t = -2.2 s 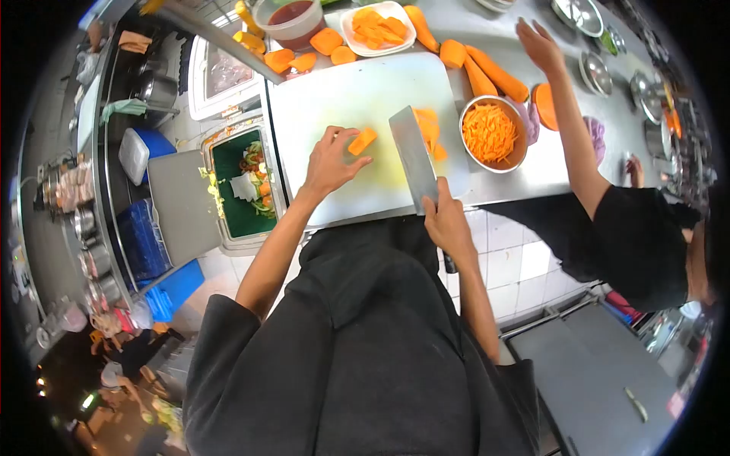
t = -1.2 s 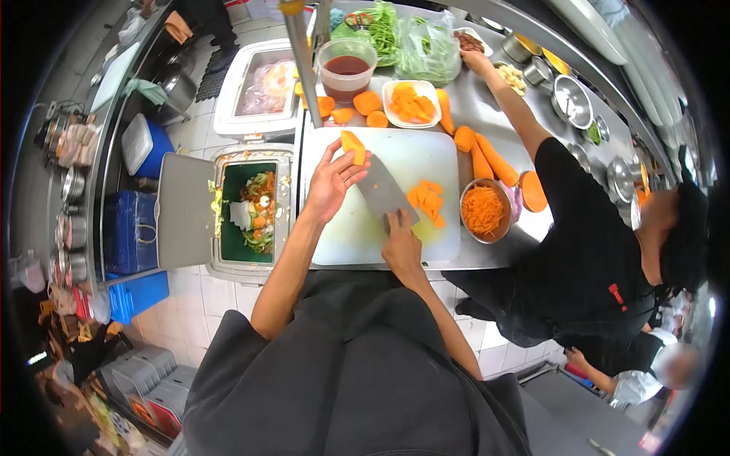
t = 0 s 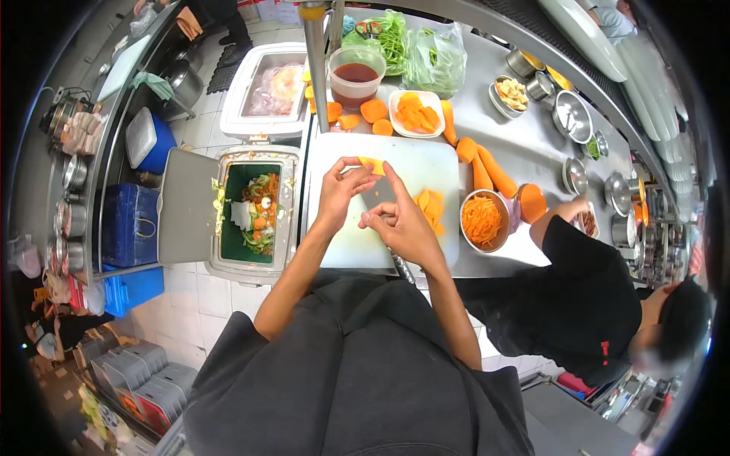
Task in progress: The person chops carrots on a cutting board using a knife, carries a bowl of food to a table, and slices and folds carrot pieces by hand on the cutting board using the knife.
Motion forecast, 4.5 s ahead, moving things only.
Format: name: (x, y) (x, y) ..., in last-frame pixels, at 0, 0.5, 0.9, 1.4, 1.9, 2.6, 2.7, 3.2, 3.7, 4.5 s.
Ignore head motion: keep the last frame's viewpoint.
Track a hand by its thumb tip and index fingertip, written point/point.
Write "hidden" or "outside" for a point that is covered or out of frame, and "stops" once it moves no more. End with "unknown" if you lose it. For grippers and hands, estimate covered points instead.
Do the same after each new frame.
steel cleaver: (379, 201) (379, 201) (379, 201) (379, 201) (379, 201) (391, 205) (394, 198) (352, 202) stops
diamond-shaped carrot piece: (372, 165) (371, 164) (369, 163) (369, 164) (366, 170) (348, 195) (351, 195) (354, 194) stops
left hand: (366, 164)/(364, 160) (366, 161)/(366, 155) (365, 161)/(364, 156) (363, 162)/(364, 158) (359, 167)/(360, 160) (340, 200)/(340, 188) (340, 196)/(342, 187) (344, 193)/(344, 199) stops
right hand: (369, 212)/(391, 162) (366, 210)/(385, 160) (366, 210)/(384, 162) (365, 211)/(382, 164) (371, 214)/(388, 180) (401, 235)/(413, 211) (403, 231)/(410, 211) (368, 236)/(368, 222) (366, 250)/(364, 220) (371, 248)/(368, 220)

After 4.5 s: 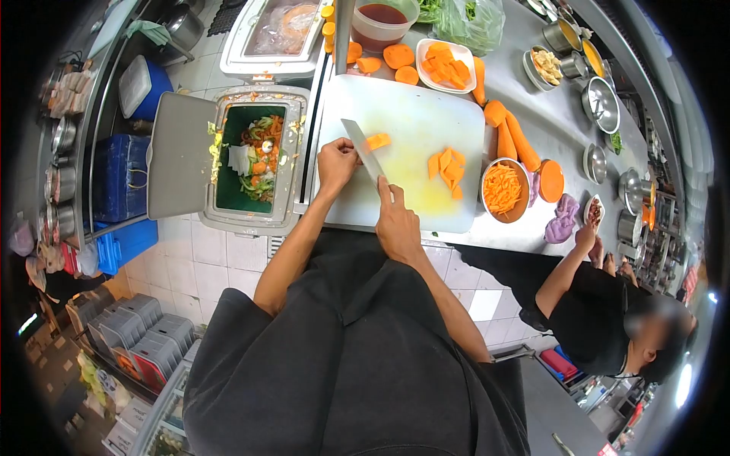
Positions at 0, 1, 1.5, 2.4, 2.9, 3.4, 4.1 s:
steel cleaver: (365, 154) (429, 167) (411, 139) stops
diamond-shaped carrot piece: (376, 141) (392, 145) (380, 151) (391, 167) stops
left hand: (360, 143)/(359, 147) (385, 140)/(384, 133) (371, 163)/(379, 136) (382, 166)/(385, 149) (386, 154)/(384, 149) stops
right hand: (386, 207)/(386, 176) (429, 200)/(435, 186) (406, 181)/(414, 156) (386, 183)/(394, 160) (396, 159)/(400, 163) stops

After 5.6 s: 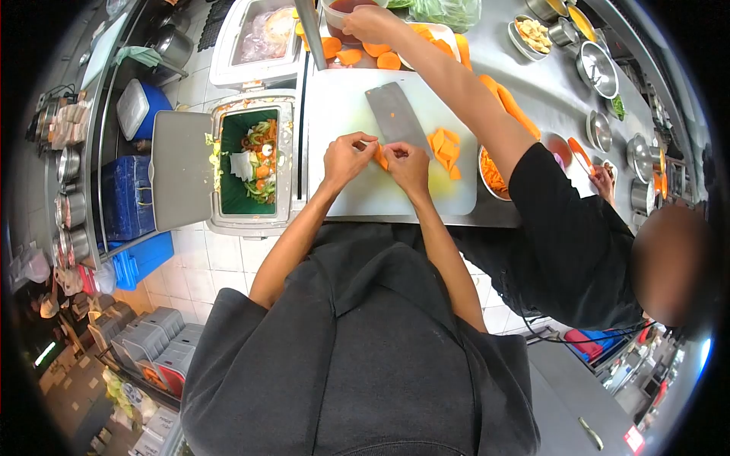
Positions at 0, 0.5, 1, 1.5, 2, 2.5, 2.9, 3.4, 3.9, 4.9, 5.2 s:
left hand: (375, 141)/(373, 139) (376, 142)/(372, 139) (376, 141)/(373, 138) (377, 144)/(374, 137) (377, 149)/(372, 139) (378, 162)/(376, 140) (381, 162)/(375, 142) (380, 160)/(374, 142) (380, 160)/(376, 142) (378, 161)/(374, 140) (373, 163)/(375, 138)
right hand: (386, 145)/(387, 147) (386, 145)/(387, 147) (386, 144)/(387, 147) (387, 145)/(388, 147) (387, 145)/(388, 147) (387, 145)/(388, 146) (389, 144)/(390, 146) (388, 145)/(390, 145) (388, 146)/(390, 146) (397, 155)/(402, 145) (384, 165)/(389, 149)

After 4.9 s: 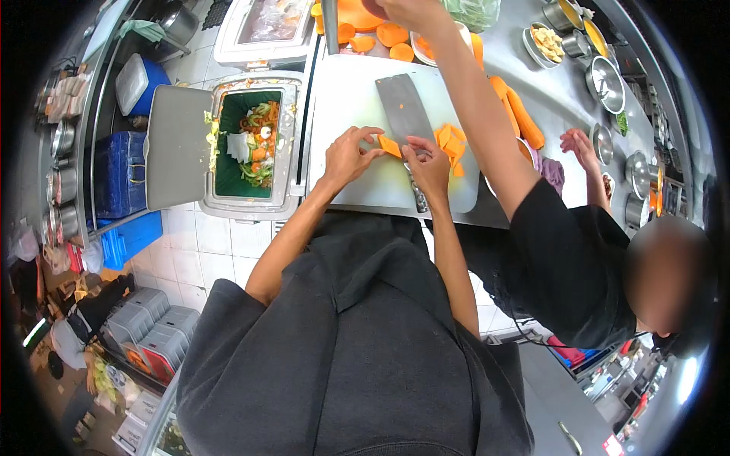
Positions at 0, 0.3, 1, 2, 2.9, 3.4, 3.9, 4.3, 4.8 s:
left hand: (383, 152)/(382, 130) (378, 154)/(383, 128) (374, 153)/(379, 121) (378, 154)/(381, 129) (385, 159)/(374, 123) (363, 140)/(372, 121) (368, 142)/(372, 129) (369, 143)/(369, 129) (367, 136)/(366, 129)
right hand: (403, 147)/(408, 138) (389, 156)/(396, 140) (389, 155)/(396, 140) (388, 152)/(392, 142) (396, 148)/(394, 146) (390, 143)/(390, 138) (387, 147)/(388, 147) (379, 136)/(382, 136) (381, 131)/(383, 131)

